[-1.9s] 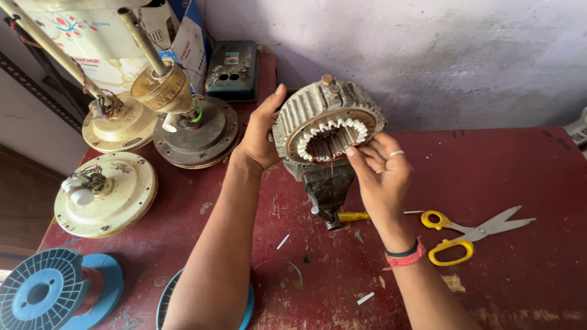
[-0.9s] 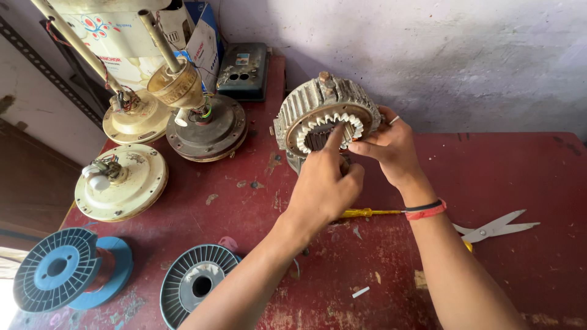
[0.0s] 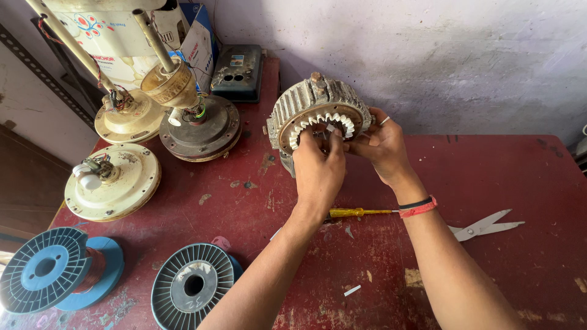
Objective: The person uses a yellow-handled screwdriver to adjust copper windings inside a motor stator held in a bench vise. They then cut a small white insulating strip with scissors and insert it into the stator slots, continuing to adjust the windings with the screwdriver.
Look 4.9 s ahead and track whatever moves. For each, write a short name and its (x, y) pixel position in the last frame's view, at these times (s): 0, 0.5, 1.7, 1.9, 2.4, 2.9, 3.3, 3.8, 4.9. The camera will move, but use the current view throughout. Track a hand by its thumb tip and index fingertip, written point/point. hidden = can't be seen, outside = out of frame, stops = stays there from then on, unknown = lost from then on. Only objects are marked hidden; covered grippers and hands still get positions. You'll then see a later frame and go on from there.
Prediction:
yellow-handled scissors: (469, 232) (469, 232) (469, 232) (469, 232) (465, 235) (461, 242) (455, 221) (349, 231) (339, 224)
small white insulating strip: (331, 129) (337, 145) (358, 212) (355, 218) (346, 199) (315, 173) (307, 169) (314, 176) (324, 185)
left hand: (337, 130)/(328, 138) (339, 150)/(334, 157) (353, 218)/(357, 205) (352, 213)/(356, 212) (342, 199)/(349, 193) (314, 177)/(317, 168) (304, 170)/(311, 166) (309, 181)/(314, 175) (323, 194)/(326, 187)
right hand: (349, 143)/(357, 111) (346, 144)/(355, 109) (363, 220)/(361, 214) (368, 228)/(361, 217) (427, 237)/(451, 233) (437, 252)/(474, 240) (463, 244)/(455, 225) (326, 285)/(351, 226) (325, 275)/(338, 231)

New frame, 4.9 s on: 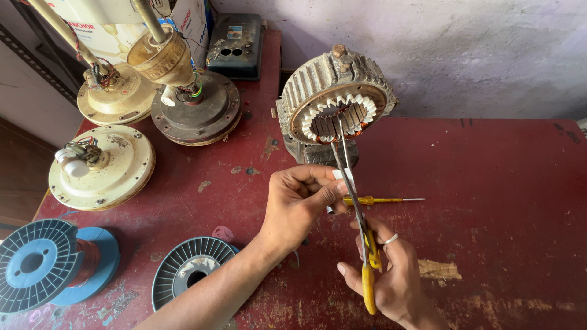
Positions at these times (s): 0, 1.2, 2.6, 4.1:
yellow-handled scissors: (360, 220) (363, 229) (362, 231) (452, 207)
small white insulating strip: (344, 177) (353, 197) (352, 199) (350, 181)
left hand: (342, 186)/(345, 179) (350, 191)/(356, 194) (349, 193)/(355, 194) (340, 178)/(343, 185)
right hand: (340, 272)/(354, 225) (337, 276)/(350, 222) (343, 273)/(355, 240) (353, 195)/(359, 172)

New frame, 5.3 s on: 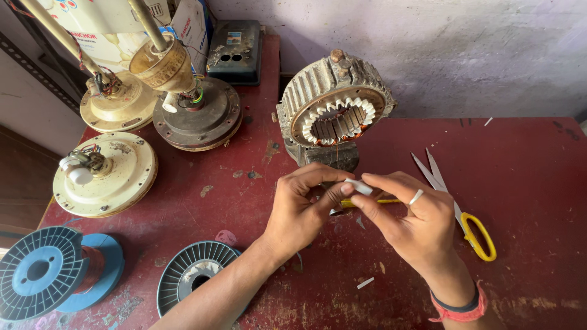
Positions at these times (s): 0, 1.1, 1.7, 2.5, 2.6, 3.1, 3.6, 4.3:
small white insulating strip: (360, 187) (361, 189) (360, 192) (357, 197) (356, 197) (356, 190) (354, 190) (352, 201)
left hand: (350, 189)/(353, 180) (357, 195)/(360, 192) (359, 199)/(362, 188) (349, 199)/(349, 197) (353, 197)/(353, 193) (356, 199)/(354, 195) (357, 197)/(361, 191) (345, 191)/(347, 195)
right hand: (361, 194)/(365, 175) (367, 190)/(369, 181) (368, 192)/(370, 185) (366, 195)/(364, 193) (365, 194)/(362, 192) (361, 198)/(357, 198) (362, 199)/(359, 196) (364, 206)/(360, 211)

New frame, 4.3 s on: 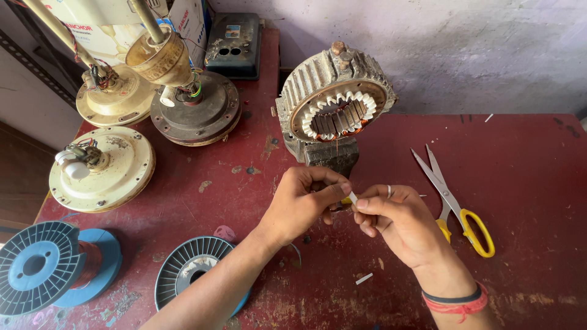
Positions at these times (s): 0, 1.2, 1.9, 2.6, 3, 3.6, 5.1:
small white insulating strip: (353, 197) (363, 187) (366, 194) (368, 201) (370, 189) (367, 200) (366, 128)
left hand: (346, 187)/(348, 191) (362, 196)/(370, 195) (363, 195)/(369, 211) (367, 205)/(360, 228) (356, 197)/(359, 220) (363, 202)/(357, 228) (290, 117)/(300, 102)
right hand: (365, 202)/(361, 207) (368, 193)/(374, 180) (367, 189)/(372, 186) (383, 179)/(370, 206) (368, 187)/(361, 201) (379, 183)/(366, 209) (367, 133)/(373, 131)

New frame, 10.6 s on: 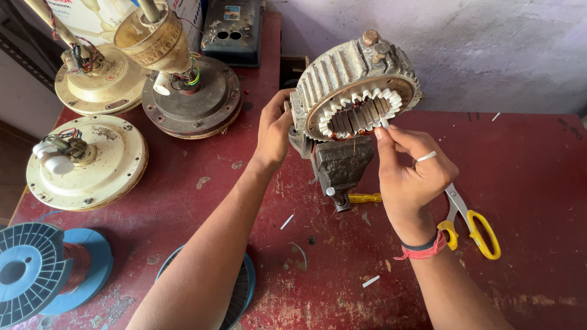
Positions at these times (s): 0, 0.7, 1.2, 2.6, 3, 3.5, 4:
right hand: (381, 128)/(391, 128) (385, 128)/(418, 118) (381, 132)/(418, 78) (382, 124)/(400, 88) (381, 124)/(398, 87) (382, 126)/(400, 91) (382, 124)/(384, 85)

